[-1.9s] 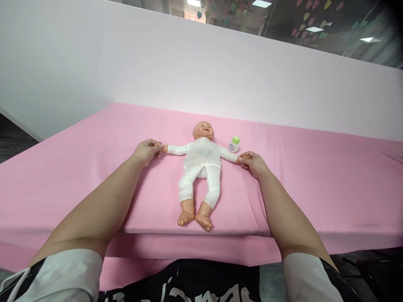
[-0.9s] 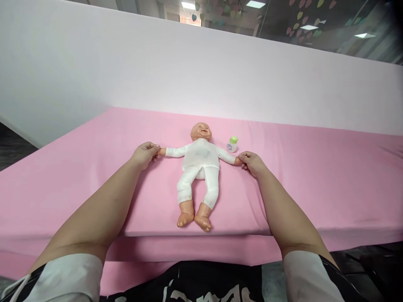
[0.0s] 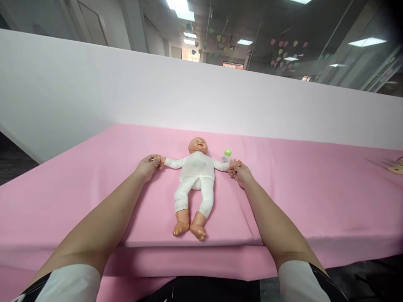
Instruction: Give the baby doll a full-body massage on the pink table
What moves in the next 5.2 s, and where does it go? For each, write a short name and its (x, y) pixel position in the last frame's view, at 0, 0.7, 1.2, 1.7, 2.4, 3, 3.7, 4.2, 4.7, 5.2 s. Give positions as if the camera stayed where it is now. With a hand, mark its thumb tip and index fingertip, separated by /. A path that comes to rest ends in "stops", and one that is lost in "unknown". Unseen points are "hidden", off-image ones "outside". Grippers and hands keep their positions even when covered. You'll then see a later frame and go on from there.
left hand: (164, 158)/(160, 158) (193, 171)/(198, 163) (168, 155)/(165, 156) (181, 156)/(179, 154) (171, 154)/(170, 156) (170, 154)/(167, 156) (187, 163)/(188, 155) (168, 155)/(167, 155) (190, 168)/(195, 159) (171, 154)/(169, 156)
right hand: (231, 161)/(232, 164) (207, 173)/(200, 166) (234, 159)/(238, 158) (223, 159)/(228, 154) (233, 157)/(237, 154) (237, 157)/(241, 157) (212, 166)/(211, 159) (234, 161)/(236, 159) (213, 171)/(207, 159) (229, 158)/(233, 155)

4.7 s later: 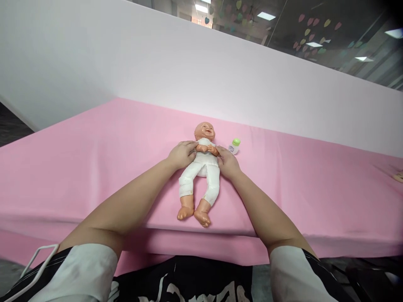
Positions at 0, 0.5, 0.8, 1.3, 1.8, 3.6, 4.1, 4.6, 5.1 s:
left hand: (195, 154)/(200, 145) (175, 137)/(172, 139) (173, 138)/(171, 138) (192, 151)/(199, 145) (174, 140)/(171, 137) (171, 136)/(170, 138) (195, 154)/(200, 146) unknown
right hand: (218, 159)/(213, 147) (236, 148)/(240, 145) (240, 148)/(244, 146) (217, 158)/(215, 149) (239, 148)/(243, 146) (241, 149)/(242, 147) (215, 157)/(212, 150) (237, 149)/(241, 145) (239, 152)/(244, 148)

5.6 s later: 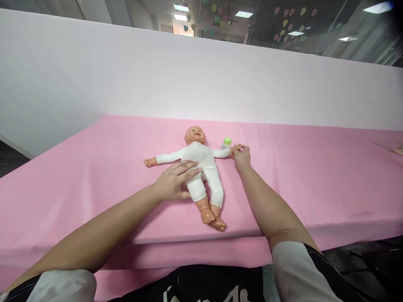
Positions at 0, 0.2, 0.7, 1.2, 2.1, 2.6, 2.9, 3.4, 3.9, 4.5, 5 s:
left hand: (195, 193)/(203, 171) (195, 188)/(208, 183) (185, 167)/(188, 154) (197, 190)/(198, 170) (192, 170)/(192, 155) (203, 206)/(207, 185) (204, 201)/(208, 182) (190, 170)/(190, 155) (203, 201)/(209, 183) (197, 181)/(198, 163) (196, 180)/(198, 162)

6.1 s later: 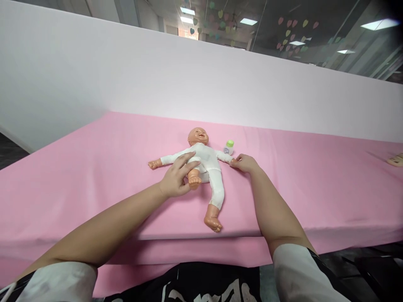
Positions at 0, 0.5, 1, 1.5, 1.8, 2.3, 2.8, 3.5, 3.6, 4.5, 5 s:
baby doll in white outfit: (202, 163) (203, 162) (203, 162) (203, 162) (202, 162) (202, 162) (202, 162) (202, 162) (202, 162) (199, 162) (194, 161)
left hand: (198, 180)/(201, 163) (196, 171)/(196, 155) (202, 190)/(207, 170) (200, 182)/(202, 164) (195, 170)/(194, 154) (203, 189)/(208, 170) (207, 200)/(215, 182) (204, 190)/(206, 168) (204, 194)/(207, 171) (192, 170)/(195, 165) (184, 160)/(173, 149)
right hand: (230, 165)/(237, 163) (223, 151)/(225, 141) (220, 152)/(224, 142) unknown

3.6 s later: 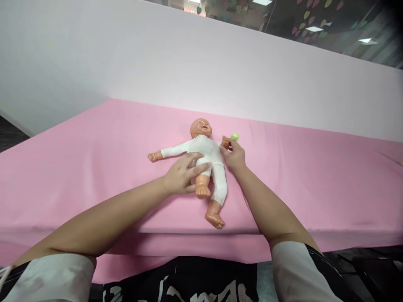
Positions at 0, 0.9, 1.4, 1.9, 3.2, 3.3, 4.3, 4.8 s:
baby doll in white outfit: (204, 155) (201, 155) (195, 154) (194, 155) (196, 154) (196, 154) (192, 156) (192, 154)
left hand: (205, 189)/(210, 165) (194, 163)/(197, 158) (185, 152)/(174, 140) (168, 139)/(162, 130) (185, 150)/(186, 139) (190, 157)/(192, 147) (169, 142)/(163, 134) (180, 150)/(178, 132)
right hand: (222, 147)/(225, 138) (217, 158)/(209, 156) (206, 178)/(196, 163) (188, 247)/(179, 218) (201, 195)/(179, 198) (200, 179)/(183, 175) (189, 230)/(187, 214) (190, 194)/(190, 188)

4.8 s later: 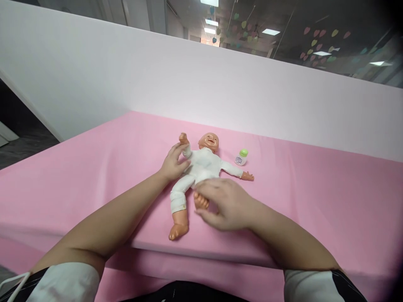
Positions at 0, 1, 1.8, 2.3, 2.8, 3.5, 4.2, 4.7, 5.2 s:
left hand: (190, 163)/(189, 146) (176, 154)/(173, 147) (194, 170)/(199, 160) (179, 153)/(175, 142) (177, 154)/(174, 140) (193, 168)/(197, 154) (178, 152)/(174, 140) (201, 175)/(208, 168) (186, 156)/(181, 143)
right hand: (198, 211)/(199, 205) (190, 250)/(189, 232) (214, 173)/(209, 161) (194, 225)/(200, 205) (192, 241)/(192, 229) (208, 178)/(210, 166) (189, 244)/(185, 224) (208, 178)/(209, 170) (199, 209)/(204, 191)

